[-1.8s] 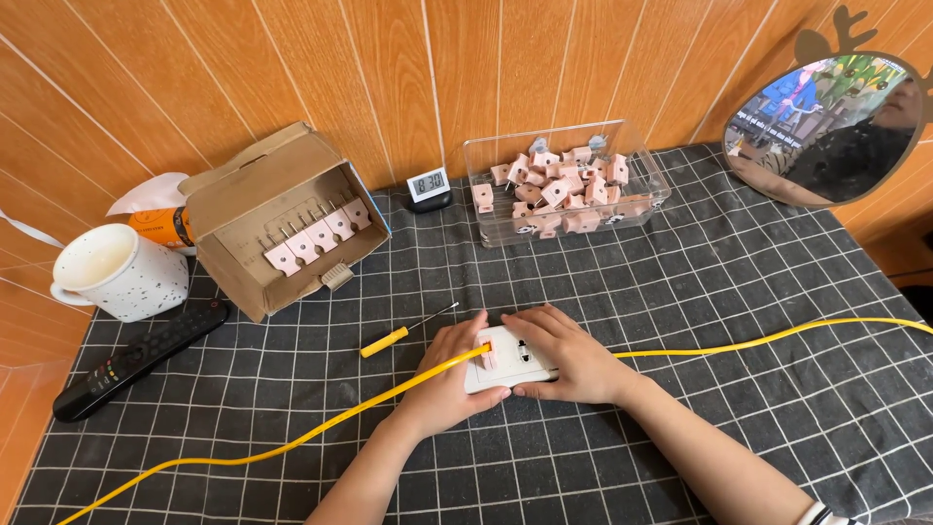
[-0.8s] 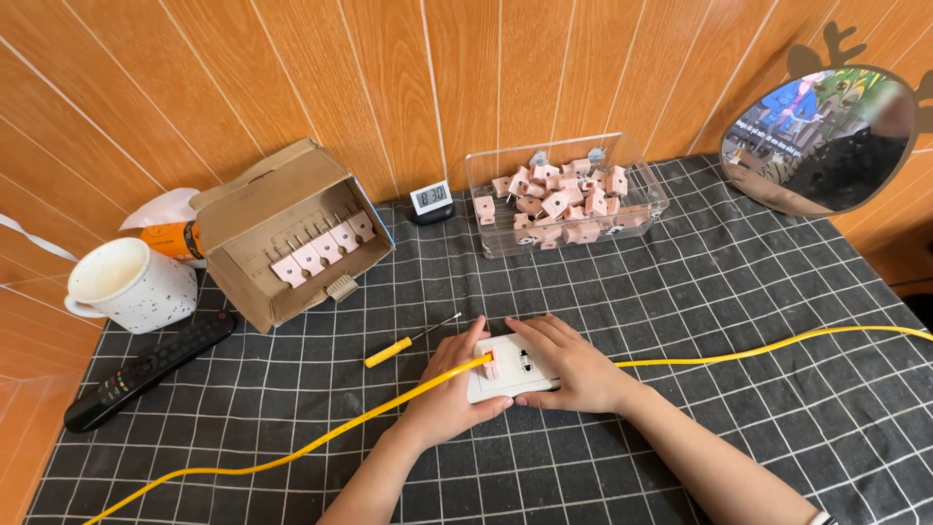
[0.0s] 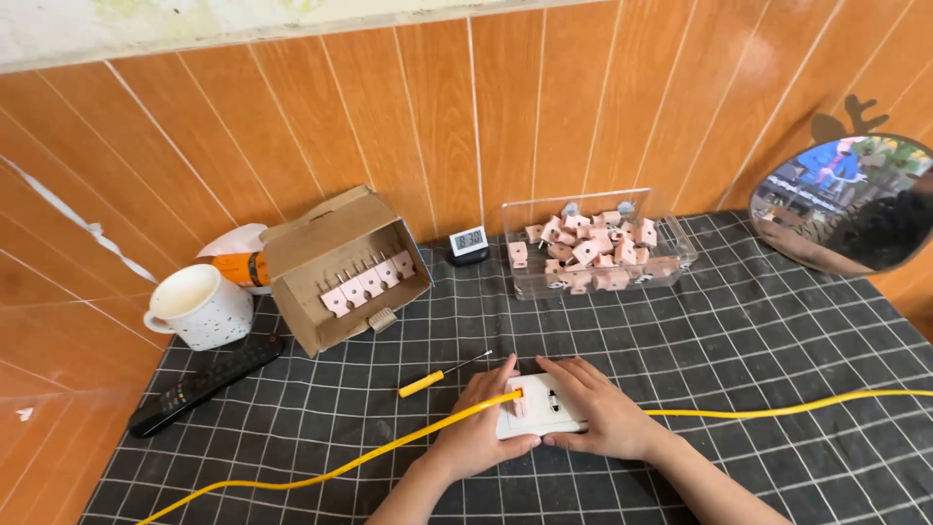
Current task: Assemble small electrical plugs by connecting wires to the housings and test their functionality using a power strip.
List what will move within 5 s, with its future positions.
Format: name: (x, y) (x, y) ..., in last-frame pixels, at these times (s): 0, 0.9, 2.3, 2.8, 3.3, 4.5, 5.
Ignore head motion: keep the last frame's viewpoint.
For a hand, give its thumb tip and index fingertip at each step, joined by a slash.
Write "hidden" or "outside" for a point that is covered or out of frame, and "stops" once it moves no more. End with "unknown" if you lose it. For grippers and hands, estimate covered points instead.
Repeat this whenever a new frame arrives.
left hand: (535, 442)/(514, 357) (532, 441)/(522, 375) (533, 444)/(515, 359) stops

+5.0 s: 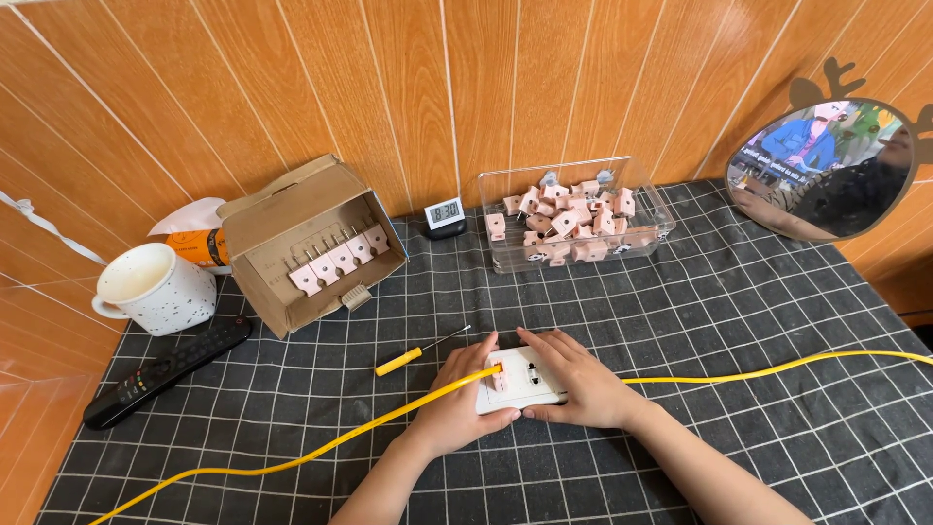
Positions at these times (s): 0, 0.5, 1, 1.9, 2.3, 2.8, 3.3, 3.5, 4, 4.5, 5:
pink plug with yellow cord: (499, 375) (499, 375) (499, 375) (499, 375) (500, 370) (550, 347) (540, 369) stops
left hand: (516, 414)/(495, 335) (515, 416)/(495, 334) (513, 414)/(501, 343) (515, 416)/(503, 353) (518, 414)/(511, 362) (521, 420)/(510, 354) (518, 421)/(505, 349) (517, 421)/(501, 340) (515, 419)/(505, 356) (516, 420)/(506, 354) (517, 422)/(501, 343)
right hand: (523, 417)/(520, 330) (523, 417)/(520, 330) (523, 417)/(520, 331) (524, 418)/(519, 331) (495, 385)/(495, 356) (542, 362)/(536, 337) (532, 386)/(531, 362) (532, 400)/(526, 340) (528, 418)/(522, 351) stops

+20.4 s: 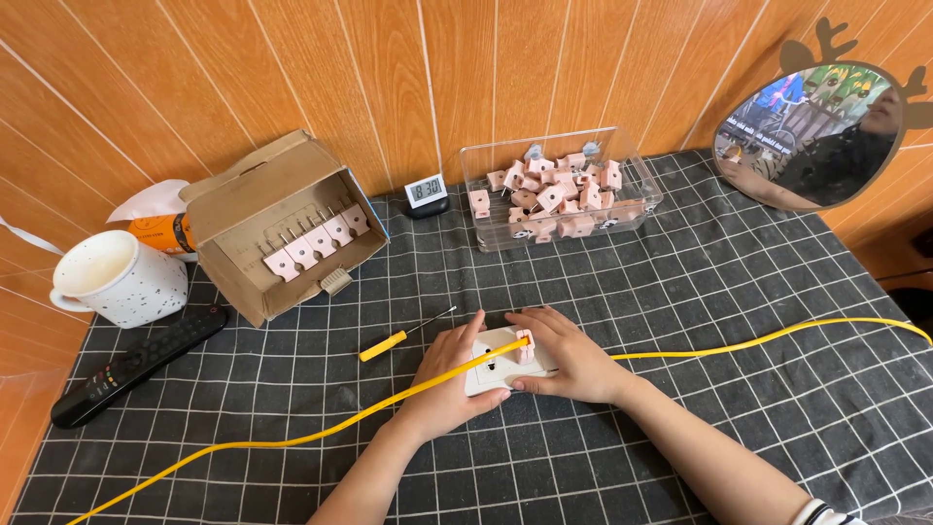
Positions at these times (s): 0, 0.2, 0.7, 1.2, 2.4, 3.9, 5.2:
left hand: (506, 395)/(483, 315) (504, 393)/(494, 332) (504, 393)/(494, 331) (504, 392)/(494, 332) (502, 395)/(483, 316) stops

